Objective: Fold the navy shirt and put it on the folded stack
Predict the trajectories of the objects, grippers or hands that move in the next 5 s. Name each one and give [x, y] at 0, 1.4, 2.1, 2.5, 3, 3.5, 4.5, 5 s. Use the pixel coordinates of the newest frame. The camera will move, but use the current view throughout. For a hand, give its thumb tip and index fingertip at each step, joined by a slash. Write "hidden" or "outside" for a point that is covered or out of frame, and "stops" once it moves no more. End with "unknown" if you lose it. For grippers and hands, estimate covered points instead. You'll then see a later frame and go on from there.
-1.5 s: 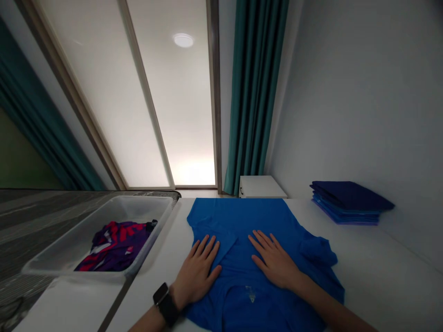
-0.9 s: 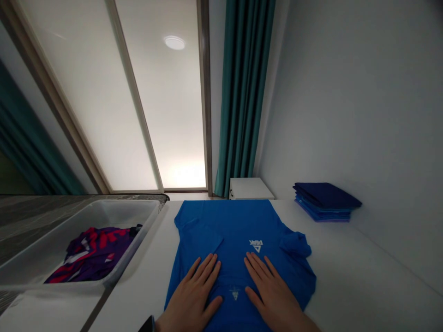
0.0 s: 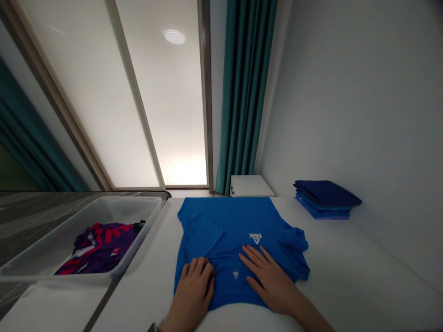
left hand: [209, 278]/[214, 277] [199, 317]/[212, 315] [208, 305]/[213, 308] [208, 300]/[210, 299] [203, 302]/[207, 307] [209, 308]/[212, 315] [199, 308]/[208, 306] [213, 279]/[222, 259]
right hand: [247, 278]/[238, 255] [276, 296]/[266, 304] [274, 299]/[261, 290] [280, 308]/[262, 297] [277, 301]/[264, 293] [281, 307]/[271, 311] [280, 307]/[264, 301] [267, 272]/[251, 262]

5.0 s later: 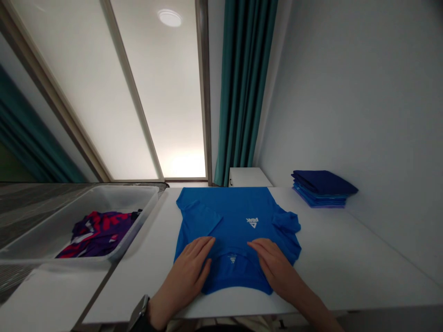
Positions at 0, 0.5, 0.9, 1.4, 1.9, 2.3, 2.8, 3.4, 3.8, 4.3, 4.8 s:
left hand: [208, 262]/[217, 244] [224, 281]/[229, 250] [242, 264]/[246, 240] [276, 222]/[278, 219] [269, 209]/[273, 209] [269, 210]/[273, 210] [270, 212]/[275, 214] [270, 212]/[275, 214] [271, 213]/[276, 215] [271, 213]/[276, 215] [279, 204]/[283, 205]
right hand: [261, 256]/[246, 247] [240, 270]/[234, 245] [255, 243]/[245, 233] [298, 224]/[292, 220] [299, 223]/[291, 225] [315, 219]/[305, 222] [291, 226]/[292, 225] [330, 230]/[324, 229] [308, 215]/[302, 214] [294, 211]/[294, 213] [302, 212]/[301, 214]

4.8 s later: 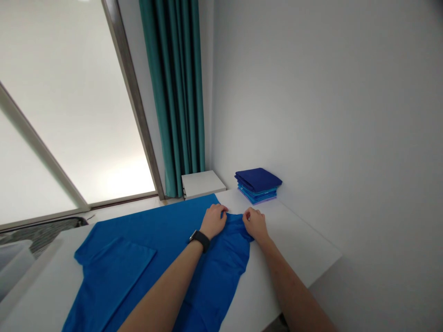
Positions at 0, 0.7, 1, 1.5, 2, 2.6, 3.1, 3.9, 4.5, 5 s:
left hand: [224, 213]/[228, 213] [230, 212]/[230, 214] [230, 211]/[230, 214] [231, 213]/[231, 215] [230, 211]/[231, 213] [231, 213]/[232, 215] [230, 212]/[232, 213] [229, 208]/[229, 209] [224, 208]/[226, 210] [233, 209]/[237, 209]
right hand: [246, 215]/[245, 217] [241, 214]/[244, 219] [244, 219]/[245, 220] [243, 210]/[244, 215] [240, 213]/[241, 215] [243, 209]/[241, 213] [240, 214]/[238, 212] [240, 203]/[238, 201] [246, 213]/[244, 208] [259, 216]/[252, 217]

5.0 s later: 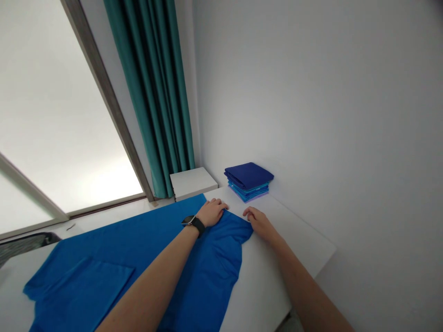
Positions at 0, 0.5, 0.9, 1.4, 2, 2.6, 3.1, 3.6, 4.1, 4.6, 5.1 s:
blue T-shirt with white logo: [152, 271] [151, 270] [152, 271] [152, 271] [152, 271] [153, 271] [156, 271] [157, 272] [158, 271] [162, 270] [159, 273]
left hand: [223, 211]/[228, 210] [223, 208]/[224, 211] [221, 211]/[225, 213] [221, 208]/[222, 210] [227, 210]/[231, 206] [248, 286]/[252, 256] [249, 288]/[252, 256] [229, 248]/[232, 228] [245, 293]/[250, 259] [193, 231]/[202, 229] [181, 226]/[188, 227]
right hand: [251, 216]/[244, 217] [248, 224]/[252, 226] [249, 224]/[252, 226] [250, 222]/[253, 227] [252, 219]/[246, 213] [251, 215]/[245, 212] [250, 215]/[246, 212] [251, 215]/[246, 212] [251, 215]/[246, 212] [250, 216]/[246, 213] [234, 213]/[230, 210]

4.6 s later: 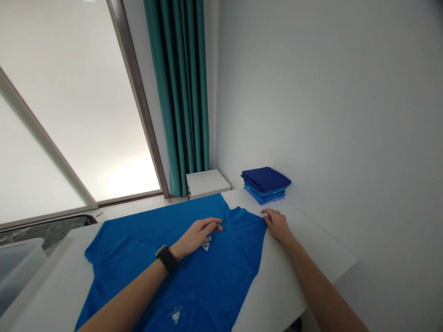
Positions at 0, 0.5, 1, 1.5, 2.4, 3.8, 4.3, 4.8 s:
left hand: [218, 222]/[224, 222] [206, 217]/[211, 219] [201, 214]/[207, 214] [209, 223]/[211, 223] [197, 224]/[200, 224] stops
right hand: [266, 217]/[261, 214] [252, 212]/[247, 208] [205, 214]/[201, 209] [235, 204]/[230, 202] [228, 211]/[224, 208] [248, 271]/[242, 278] [232, 276]/[223, 251] [240, 272]/[237, 270]

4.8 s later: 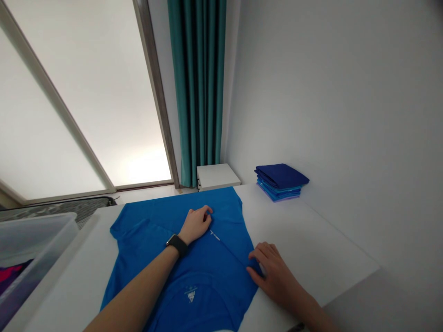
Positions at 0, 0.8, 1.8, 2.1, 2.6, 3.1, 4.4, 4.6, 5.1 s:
left hand: [209, 215]/[212, 215] [211, 216]/[214, 214] [214, 216]/[217, 215] [212, 224]/[215, 222] [212, 221]/[214, 221] [214, 219]/[214, 223] [227, 200]/[228, 198] [229, 201]/[231, 198] [229, 203]/[232, 199]
right hand: [252, 263]/[250, 261] [254, 264]/[252, 268] [266, 260]/[261, 260] [268, 266]/[264, 269] [261, 258]/[253, 258] [246, 204]/[239, 205] [243, 205]/[235, 202] [239, 206]/[237, 206] [241, 205]/[236, 201]

